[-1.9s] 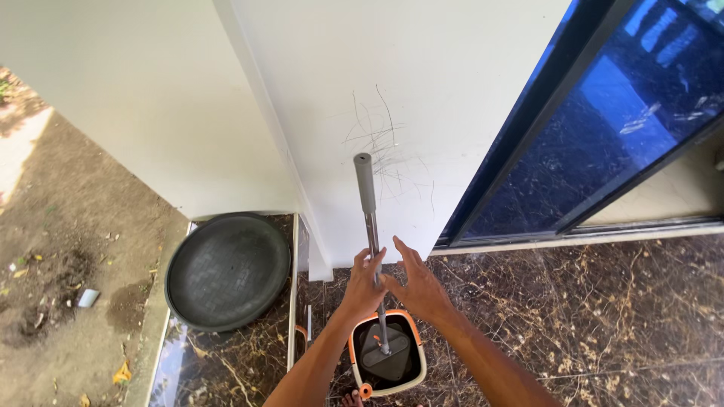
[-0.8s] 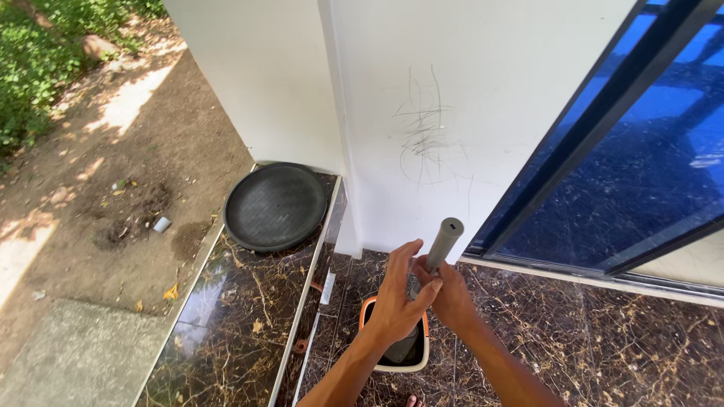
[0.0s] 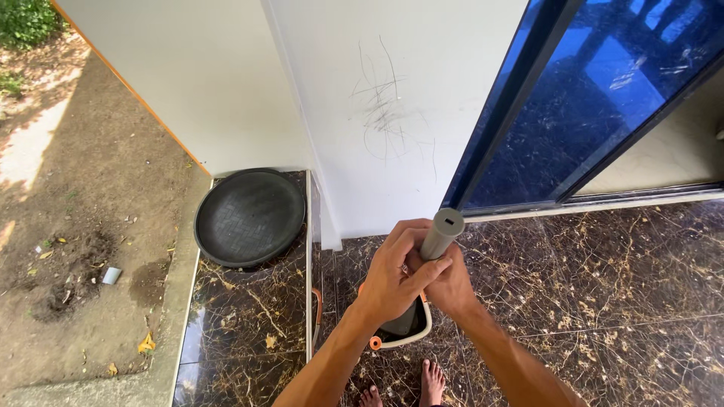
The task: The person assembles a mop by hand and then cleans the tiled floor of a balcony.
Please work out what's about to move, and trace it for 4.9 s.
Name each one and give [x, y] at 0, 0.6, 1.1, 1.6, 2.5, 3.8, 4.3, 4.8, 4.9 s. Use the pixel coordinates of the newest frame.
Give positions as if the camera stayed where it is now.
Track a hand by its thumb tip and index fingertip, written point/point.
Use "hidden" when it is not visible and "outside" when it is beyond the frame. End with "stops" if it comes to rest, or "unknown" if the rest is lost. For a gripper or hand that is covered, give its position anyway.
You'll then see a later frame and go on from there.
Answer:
grey flat mop with metal pole: [428, 256] [420, 278] [423, 281] [419, 290] [444, 237] [416, 285] [435, 233] [430, 247] [427, 239]
left hand: [445, 264]/[436, 240] [436, 289]/[433, 262] [435, 289]/[429, 266] [435, 298]/[431, 278] [444, 261]/[443, 268] [425, 290]/[425, 284] [439, 251]/[437, 252] [440, 259]/[438, 259] [437, 251]/[435, 255]
right hand: [411, 253]/[412, 262] [397, 280]/[405, 277] [404, 280]/[406, 280] [405, 289]/[407, 294] [413, 233]/[424, 246] [394, 281]/[404, 288] [406, 222]/[419, 238] [405, 237]/[418, 254] [405, 230]/[419, 247]

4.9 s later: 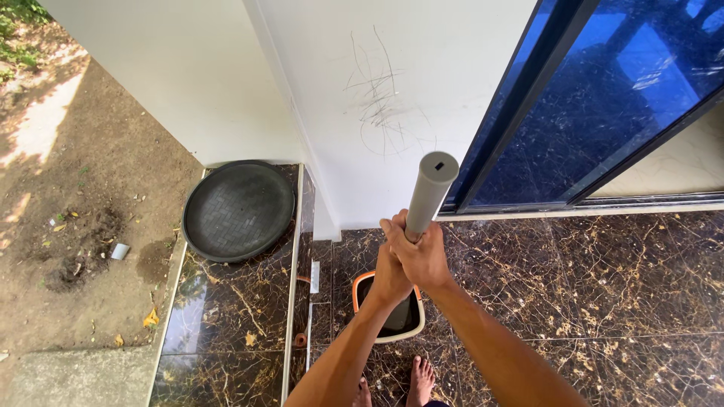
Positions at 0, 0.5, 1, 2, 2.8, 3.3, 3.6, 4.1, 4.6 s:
grey flat mop with metal pole: [412, 235] [404, 240] [403, 265] [430, 235] [401, 262] [419, 236] [424, 221] [415, 245] [404, 259]
left hand: [423, 248]/[420, 251] [410, 254]/[410, 259] [412, 275]/[409, 255] [437, 245]/[435, 249] [408, 263]/[408, 262] [425, 250]/[425, 247] [434, 238]/[431, 237] [427, 253]/[426, 249] [409, 264]/[412, 272]
right hand: [387, 225]/[401, 244] [380, 230]/[394, 246] [380, 266]/[389, 272] [401, 220]/[417, 244] [378, 253]/[390, 267] [389, 228]/[399, 246] [388, 202]/[403, 230] [385, 232]/[400, 254] [380, 253]/[392, 262]

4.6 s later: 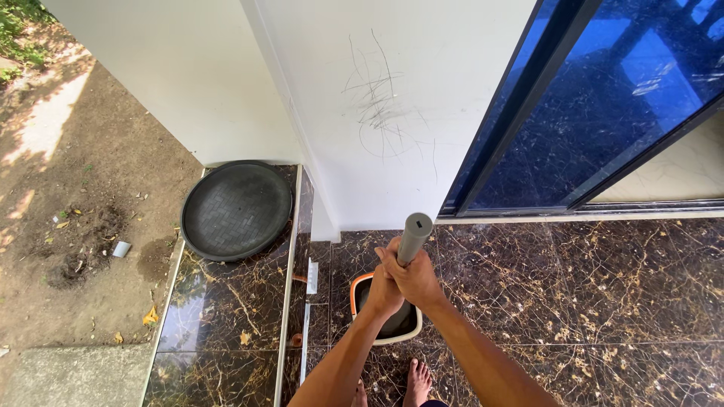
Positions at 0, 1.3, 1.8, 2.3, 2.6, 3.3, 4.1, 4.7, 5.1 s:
grey flat mop with metal pole: [404, 260] [408, 237] [400, 252] [405, 270] [426, 226] [413, 245] [405, 275] [417, 246] [405, 259]
left hand: [409, 265]/[412, 273] [420, 251]/[420, 247] [404, 261]/[407, 266] [413, 274]/[417, 274] [429, 246]/[425, 253] [419, 257]/[422, 259] [407, 269]/[414, 273] [427, 257]/[423, 258] [412, 259]/[415, 262]
right hand: [380, 254]/[392, 263] [380, 223]/[395, 247] [377, 242]/[388, 257] [377, 261]/[388, 277] [396, 215]/[406, 241] [388, 231]/[400, 253] [376, 267]/[390, 283] [386, 230]/[404, 257] [379, 247]/[394, 265]

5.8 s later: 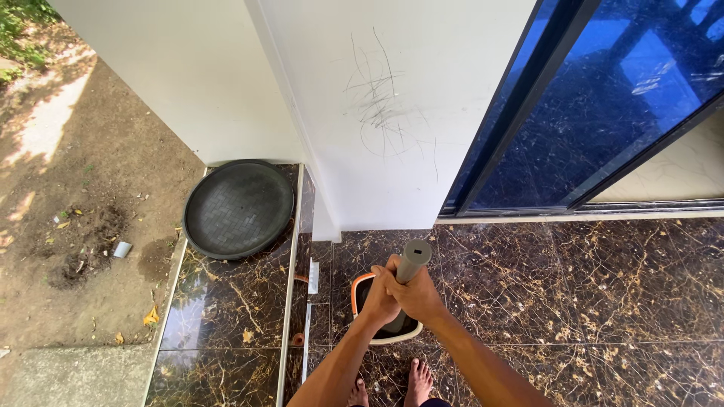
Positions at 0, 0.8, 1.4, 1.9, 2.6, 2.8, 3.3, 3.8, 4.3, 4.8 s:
grey flat mop with metal pole: [403, 277] [416, 255] [403, 269] [417, 256] [423, 251] [411, 257] [400, 276] [434, 234] [417, 258] [405, 291]
left hand: [414, 285]/[412, 284] [423, 259]/[423, 266] [403, 269]/[410, 273] [423, 265]/[422, 271] [428, 267]/[428, 266] [414, 263]/[420, 274] [404, 280]/[403, 280] [432, 260]/[426, 275] [420, 269]/[424, 267] [403, 292]/[408, 298]
right hand: [378, 273]/[391, 284] [390, 241]/[406, 265] [383, 264]/[392, 272] [388, 246]/[396, 267] [395, 240]/[406, 261] [389, 245]/[402, 266] [375, 274]/[390, 284] [399, 223]/[413, 256] [390, 243]/[411, 267] [379, 285]/[388, 290]

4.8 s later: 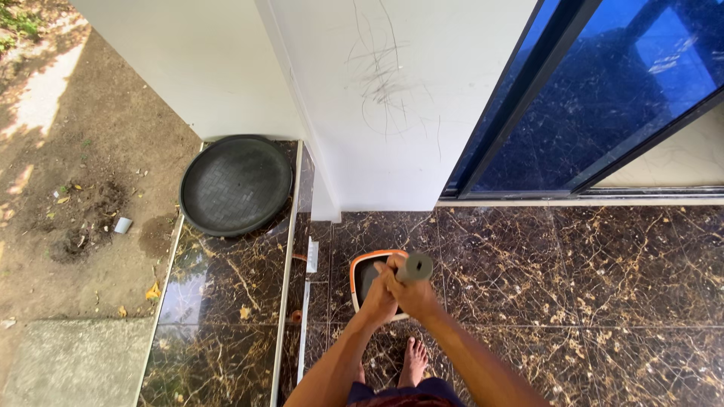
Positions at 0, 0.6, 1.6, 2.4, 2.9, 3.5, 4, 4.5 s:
grey flat mop with metal pole: [405, 275] [414, 262] [410, 257] [402, 257] [449, 215] [435, 216] [436, 220] [474, 227]
left hand: [403, 276]/[408, 282] [410, 267]/[415, 268] [411, 262]/[416, 267] [416, 262]/[417, 260] [475, 228]/[467, 219] [422, 278]/[412, 252] [447, 266]/[443, 264] [499, 267]/[493, 263]
right hand: [379, 269]/[388, 274] [386, 253]/[402, 272] [387, 244]/[403, 263] [425, 267]/[416, 255] [418, 255]/[418, 246] [424, 236]/[425, 231] [484, 249]/[475, 221] [454, 297]/[476, 276]

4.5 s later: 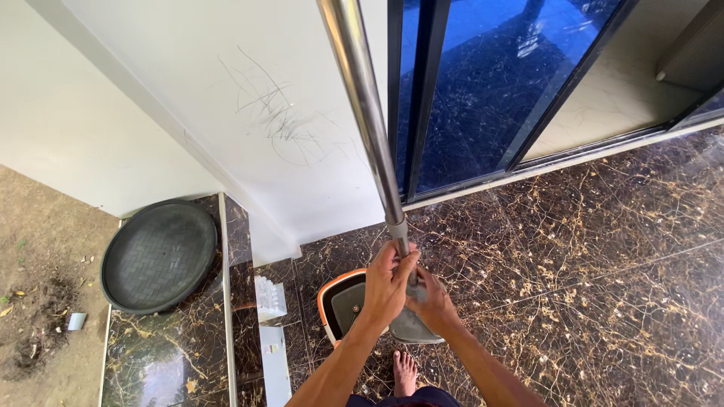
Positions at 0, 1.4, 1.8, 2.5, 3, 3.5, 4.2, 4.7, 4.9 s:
grey flat mop with metal pole: [397, 226] [443, 219] [547, 255] outside outside outside outside outside outside
left hand: [415, 255]/[412, 253] [458, 275]/[453, 276] [503, 325]/[508, 319] outside outside outside outside outside outside
right hand: [403, 296]/[420, 271] [483, 291]/[495, 273] [525, 284]/[538, 279] [711, 376]/[714, 381] outside outside outside outside outside

